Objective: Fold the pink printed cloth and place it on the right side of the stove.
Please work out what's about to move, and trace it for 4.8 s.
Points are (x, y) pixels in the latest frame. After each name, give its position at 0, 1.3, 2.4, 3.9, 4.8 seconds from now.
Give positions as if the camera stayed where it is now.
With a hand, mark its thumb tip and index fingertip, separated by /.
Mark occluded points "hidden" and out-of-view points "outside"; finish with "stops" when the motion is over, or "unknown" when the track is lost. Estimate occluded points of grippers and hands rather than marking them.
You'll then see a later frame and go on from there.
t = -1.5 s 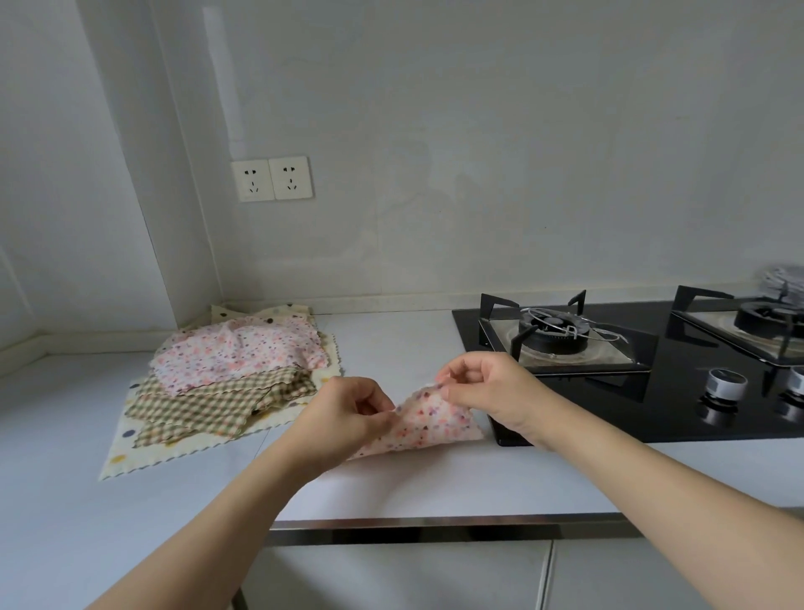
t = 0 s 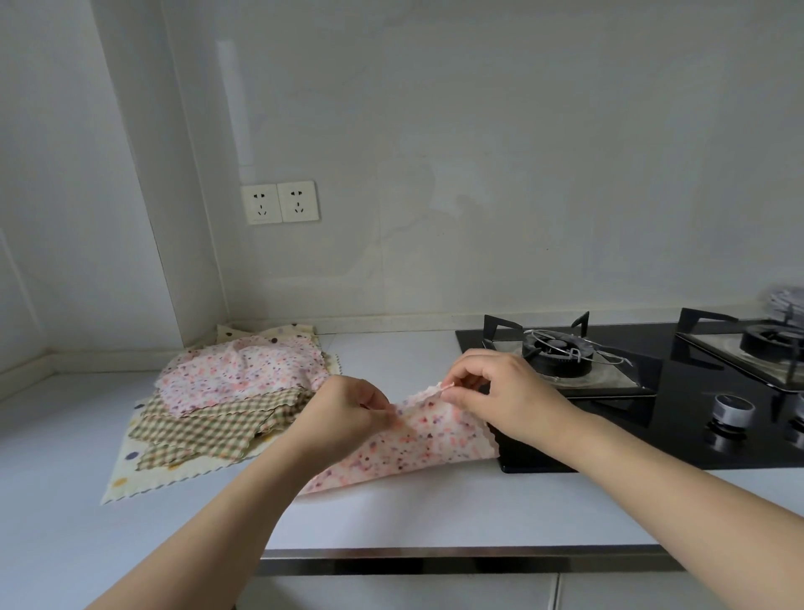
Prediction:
pink printed cloth: (415, 440) (400, 418) (369, 466) (371, 460) (369, 459)
left hand: (403, 417)/(395, 421) (377, 363)/(363, 382) (340, 439)/(332, 442) (308, 464)/(295, 459) (296, 454)/(306, 459)
right hand: (440, 393)/(444, 390) (456, 335)/(437, 315) (380, 392)/(381, 384) (377, 411)/(383, 387) (379, 409)/(384, 386)

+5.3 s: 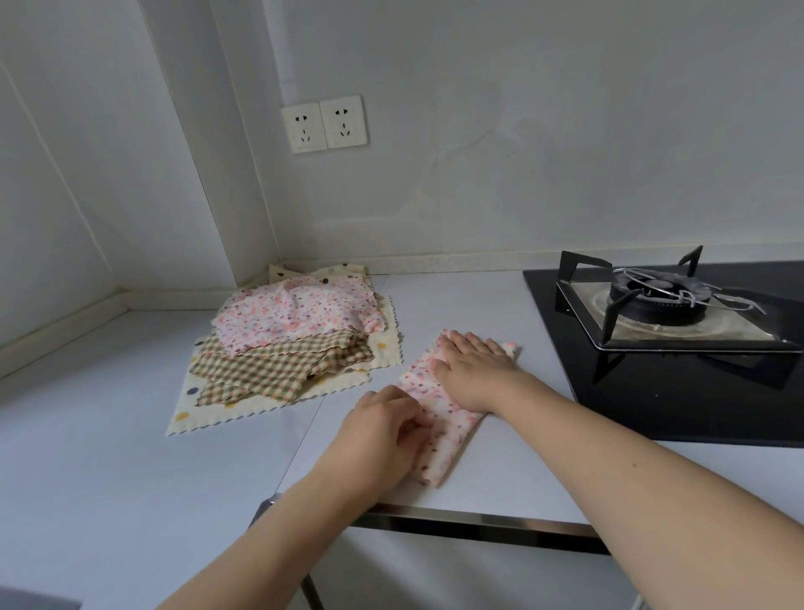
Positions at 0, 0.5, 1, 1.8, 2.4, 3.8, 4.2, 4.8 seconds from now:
pink printed cloth: (440, 405) (432, 403) (431, 406) (429, 465) (448, 377) (446, 383) (444, 382) (607, 300)
left hand: (425, 427)/(430, 425) (441, 487)/(479, 456) (382, 448)/(404, 410) (382, 491)/(387, 480) (408, 348)/(407, 361) (421, 357)/(432, 349) (427, 371)/(439, 349) (528, 307)/(523, 282)
right hand: (436, 358)/(442, 332) (439, 353)/(444, 328) (425, 414)/(442, 371) (446, 486)/(465, 485) (472, 356)/(478, 357) (464, 371)/(472, 359) (482, 382)/(479, 370) (614, 307)/(611, 290)

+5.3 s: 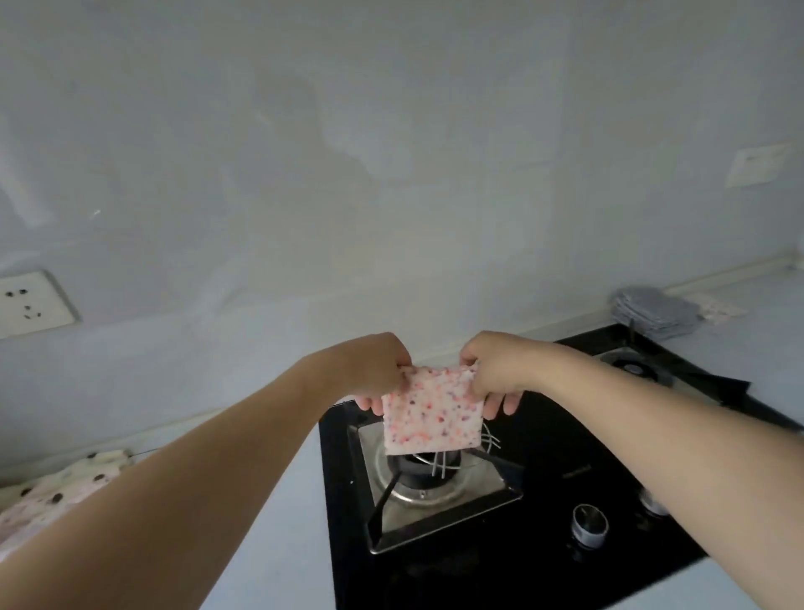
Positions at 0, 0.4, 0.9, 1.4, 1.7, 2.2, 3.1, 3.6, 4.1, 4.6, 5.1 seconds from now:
pink printed cloth: (432, 410) (659, 347) (757, 262) (764, 259) (731, 279) (713, 298) (720, 297) (720, 297) hidden hidden hidden
left hand: (398, 377)/(402, 388) (623, 313)/(634, 322) (735, 246)/(733, 248) (748, 256)/(759, 251) (723, 277)/(719, 277) (718, 307)/(710, 305) (644, 255)/(623, 246) (527, 263)/(502, 250) (310, 334)/(298, 318) (90, 433)/(88, 407) outside/(28, 602)
right hand: (469, 395)/(458, 366) (695, 322)/(670, 306) (794, 256)/(783, 252) (790, 257)/(764, 253) (756, 277)/(734, 275) (743, 304)/(720, 297) (688, 256)/(672, 239) (582, 253)/(564, 230) (379, 323)/(369, 298) (198, 400)/(193, 372) (81, 577)/(77, 553)

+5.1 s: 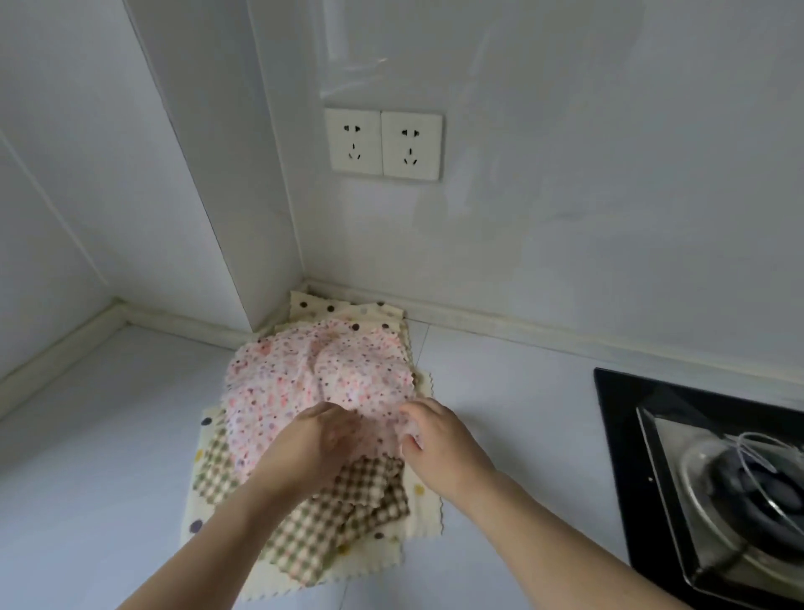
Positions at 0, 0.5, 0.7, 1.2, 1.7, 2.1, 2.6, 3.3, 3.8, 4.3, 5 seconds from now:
pink printed cloth: (320, 377) (321, 357) (326, 351) (329, 346) (397, 349) (436, 413) (454, 474) (440, 498) (460, 510) (465, 509) (467, 514)
left hand: (352, 432)/(359, 417) (346, 459)/(356, 441) (346, 450)/(346, 449) (344, 439)/(344, 436) (280, 412)/(302, 404) (252, 495)/(277, 537) (374, 523)/(391, 500) outside (487, 578)/(502, 564) (508, 555)/(518, 566) (492, 560)/(465, 573)
right hand: (407, 426)/(397, 400) (388, 460)/(387, 422) (385, 458)/(386, 427) (421, 428)/(416, 431) (487, 441)/(473, 423) (765, 568)/(711, 531) (616, 532)/(601, 546) outside outside outside outside

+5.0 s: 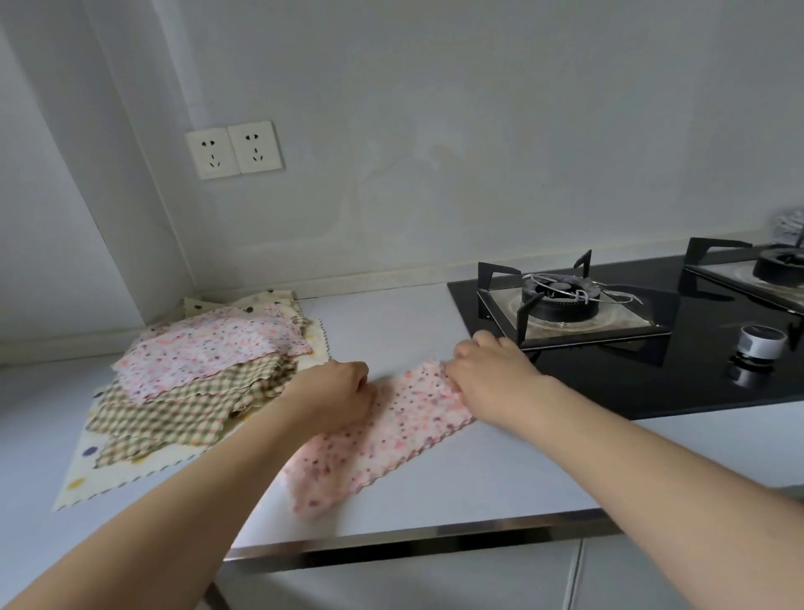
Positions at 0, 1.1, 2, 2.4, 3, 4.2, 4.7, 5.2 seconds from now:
pink printed cloth: (383, 428) (364, 437) (366, 433) (363, 424) (375, 431) (363, 452) (365, 458) (370, 419)
left hand: (371, 377)/(351, 390) (276, 449)/(304, 431) (294, 426)/(277, 440) (300, 447)/(291, 431) (309, 495)/(318, 492) (397, 390)/(396, 360) (306, 539)/(336, 466) (343, 387)/(325, 410)
right hand: (461, 386)/(451, 375) (360, 406)/(398, 365) (308, 460)/(373, 381) (355, 425)/(366, 385) (363, 523)/(384, 519) (373, 562)/(365, 539) (367, 540)/(362, 525) (399, 389)/(429, 398)

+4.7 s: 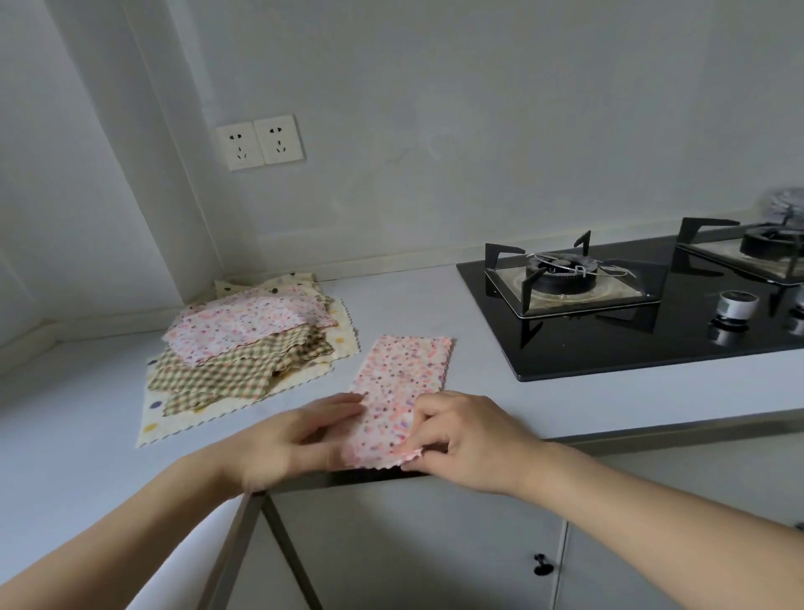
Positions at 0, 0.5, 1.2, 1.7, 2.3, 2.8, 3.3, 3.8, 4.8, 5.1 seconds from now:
pink printed cloth: (397, 396) (398, 370) (415, 368) (409, 367) (406, 370) (414, 363) (449, 318) (427, 305) (748, 102) outside
left hand: (355, 454)/(372, 406) (375, 343)/(360, 362) (386, 335)/(382, 342) (393, 352)/(399, 347) (383, 344)/(385, 343) (391, 337)/(403, 323) (414, 294)/(406, 288) (402, 286)/(396, 282) (718, 75)/(724, 77) (786, 79)/(786, 87)
right hand: (401, 458)/(396, 449) (421, 345)/(447, 354) (436, 343)/(449, 348) (414, 354)/(427, 343) (422, 348)/(434, 343) (436, 342)/(423, 329) (468, 299)/(479, 278) (444, 288)/(450, 274) (782, 89)/(775, 84) outside

